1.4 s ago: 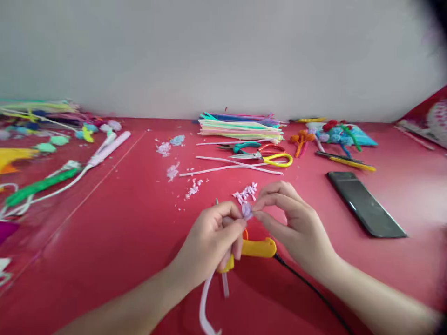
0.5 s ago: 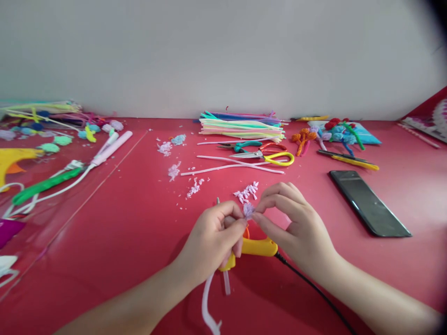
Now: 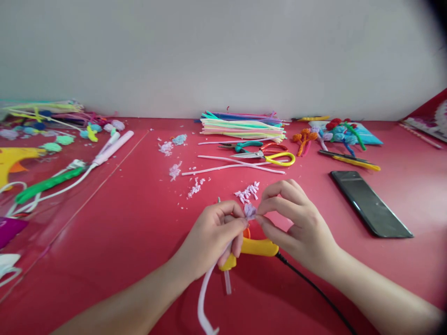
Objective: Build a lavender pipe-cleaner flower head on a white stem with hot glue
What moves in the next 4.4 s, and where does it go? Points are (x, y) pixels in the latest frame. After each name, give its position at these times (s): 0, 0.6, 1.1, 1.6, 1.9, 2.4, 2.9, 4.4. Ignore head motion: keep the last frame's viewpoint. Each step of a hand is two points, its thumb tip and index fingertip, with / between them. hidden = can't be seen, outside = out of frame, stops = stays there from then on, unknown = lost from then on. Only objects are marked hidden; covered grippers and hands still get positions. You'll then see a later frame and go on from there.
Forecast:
left hand: (244, 221)/(243, 231) (243, 220)/(242, 230) (244, 220)/(242, 232) (236, 220)/(244, 224) (230, 225)/(247, 223) (233, 223)/(241, 230) (246, 218)/(239, 231) (242, 219)/(236, 228)
right hand: (264, 214)/(261, 220) (263, 211)/(258, 215) (263, 214)/(258, 215) (256, 220)/(256, 232) (259, 222)/(255, 231) (258, 222)/(260, 236) (268, 210)/(254, 207) (257, 213)/(255, 217)

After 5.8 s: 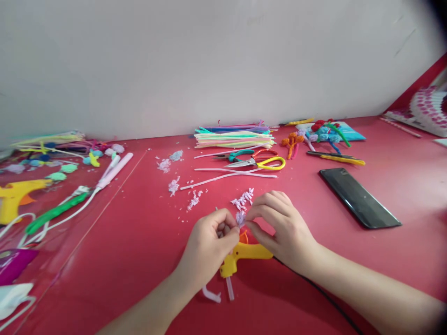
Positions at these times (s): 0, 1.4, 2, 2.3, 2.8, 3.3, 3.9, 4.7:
lavender pipe-cleaner flower on a white stem: (241, 219) (235, 208) (234, 196) (236, 199) (237, 212) (241, 212) (239, 213) (239, 215)
left hand: (238, 229)/(234, 238) (231, 218)/(228, 226) (235, 206)/(232, 210) (237, 208)/(233, 213) (240, 220)/(241, 219) (240, 218)/(244, 209) (241, 222)/(241, 214) (240, 225)/(246, 213)
right hand: (252, 221)/(248, 224) (251, 214)/(248, 212) (246, 202)/(246, 209) (255, 196)/(251, 200) (251, 215)/(242, 208) (249, 218)/(251, 215) (249, 219)/(251, 222) (249, 219)/(248, 222)

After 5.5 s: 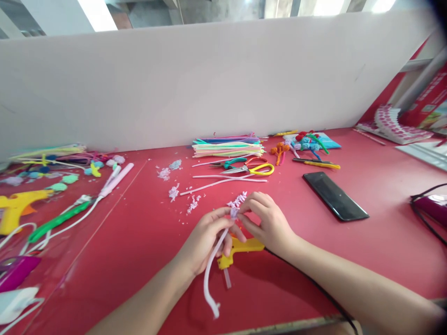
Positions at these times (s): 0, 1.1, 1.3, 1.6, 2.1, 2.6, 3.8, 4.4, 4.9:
lavender pipe-cleaner flower on a white stem: (234, 212) (238, 212) (240, 217) (241, 219) (239, 215) (238, 216) (236, 217) (219, 197) (210, 191)
yellow hot glue gun: (237, 247) (237, 247) (237, 247) (237, 247) (237, 247) (237, 247) (237, 247) (229, 246) (228, 248)
left hand: (235, 220)/(240, 219) (237, 219)/(239, 214) (239, 226)/(241, 217) (241, 226)/(243, 221) (240, 222)/(246, 222) (240, 222)/(250, 223) (238, 222)/(246, 231) (221, 201)/(220, 205) (204, 200)/(208, 205)
right hand: (241, 215)/(242, 218) (250, 222)/(247, 218) (250, 230)/(247, 231) (251, 229)/(249, 233) (249, 219)/(247, 220) (248, 216)/(245, 221) (246, 216)/(243, 220) (239, 244)/(237, 231) (255, 249)/(234, 243)

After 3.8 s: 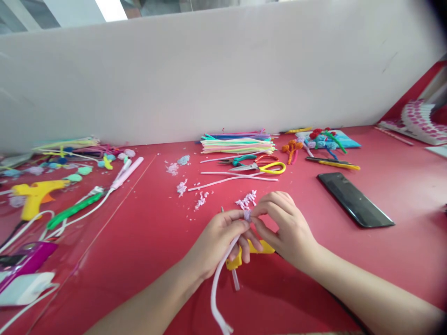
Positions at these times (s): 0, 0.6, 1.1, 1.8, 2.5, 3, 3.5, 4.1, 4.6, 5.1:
lavender pipe-cleaner flower on a white stem: (247, 216) (230, 194) (220, 188) (223, 191) (224, 192) (224, 191) (224, 192) (217, 185) (235, 199) (236, 201)
yellow hot glue gun: (250, 248) (240, 247) (237, 248) (270, 221) (266, 222) (266, 222) (267, 223) (244, 232) (243, 248) (243, 248)
left hand: (249, 221)/(257, 232) (232, 199)/(231, 203) (214, 196)/(218, 202) (224, 197)/(226, 204) (225, 199)/(224, 207) (225, 199)/(225, 206) (224, 199)/(225, 206) (217, 191)/(216, 202) (235, 205)/(232, 215) (236, 206)/(234, 219)
right hand: (259, 216)/(256, 220) (250, 245)/(247, 231) (265, 250)/(243, 242) (257, 230)/(268, 237) (254, 230)/(271, 237) (253, 230)/(274, 238) (254, 229)/(273, 238) (249, 242)/(252, 239) (264, 197)/(262, 198) (259, 192)/(258, 193)

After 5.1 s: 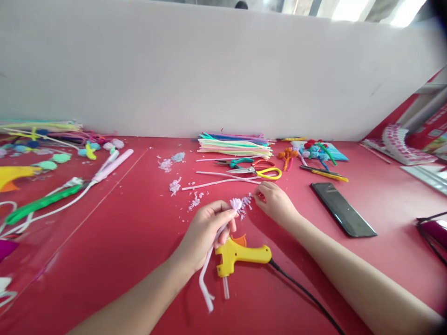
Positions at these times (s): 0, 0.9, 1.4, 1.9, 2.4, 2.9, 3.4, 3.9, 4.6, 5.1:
small lavender pipe-cleaner snippet: (251, 195) (243, 216) (243, 214) (246, 214) (245, 211) (247, 211) (246, 210) (246, 210) hidden hidden
left hand: (236, 210)/(232, 224) (238, 209)/(238, 211) (235, 208)/(238, 211) (240, 215)/(236, 223) (240, 218)/(235, 226) (241, 217)/(237, 225) (242, 215)/(239, 223) (242, 217)/(237, 226) stops
right hand: (255, 196)/(254, 197) (249, 221)/(248, 224) (245, 215)/(246, 218) (254, 215)/(253, 218) (253, 212)/(250, 216) (253, 213)/(250, 216) (254, 212)/(250, 215) (253, 212)/(248, 214) (255, 214)/(248, 217) (252, 216)/(247, 216)

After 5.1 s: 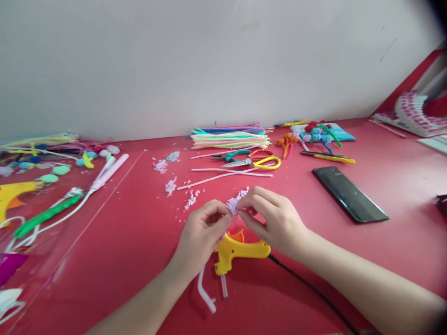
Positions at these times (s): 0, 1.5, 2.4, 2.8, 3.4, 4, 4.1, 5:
lavender pipe-cleaner flower on a white stem: (233, 207) (232, 208) (232, 214) (233, 215) (233, 217) (233, 217) (233, 219) (234, 208)
left hand: (233, 213)/(229, 224) (221, 217)/(229, 218) (232, 224)/(229, 232) (233, 226)/(230, 234) (234, 228)/(231, 236) (230, 228)/(227, 235) (231, 228)/(228, 236) (235, 216)/(231, 230)
right hand: (244, 213)/(239, 213) (243, 215)/(245, 219) (242, 216)/(238, 216) (244, 216)/(241, 219) (243, 215)/(241, 220) (244, 216)/(242, 221) (244, 216)/(242, 222) (244, 216)/(240, 217)

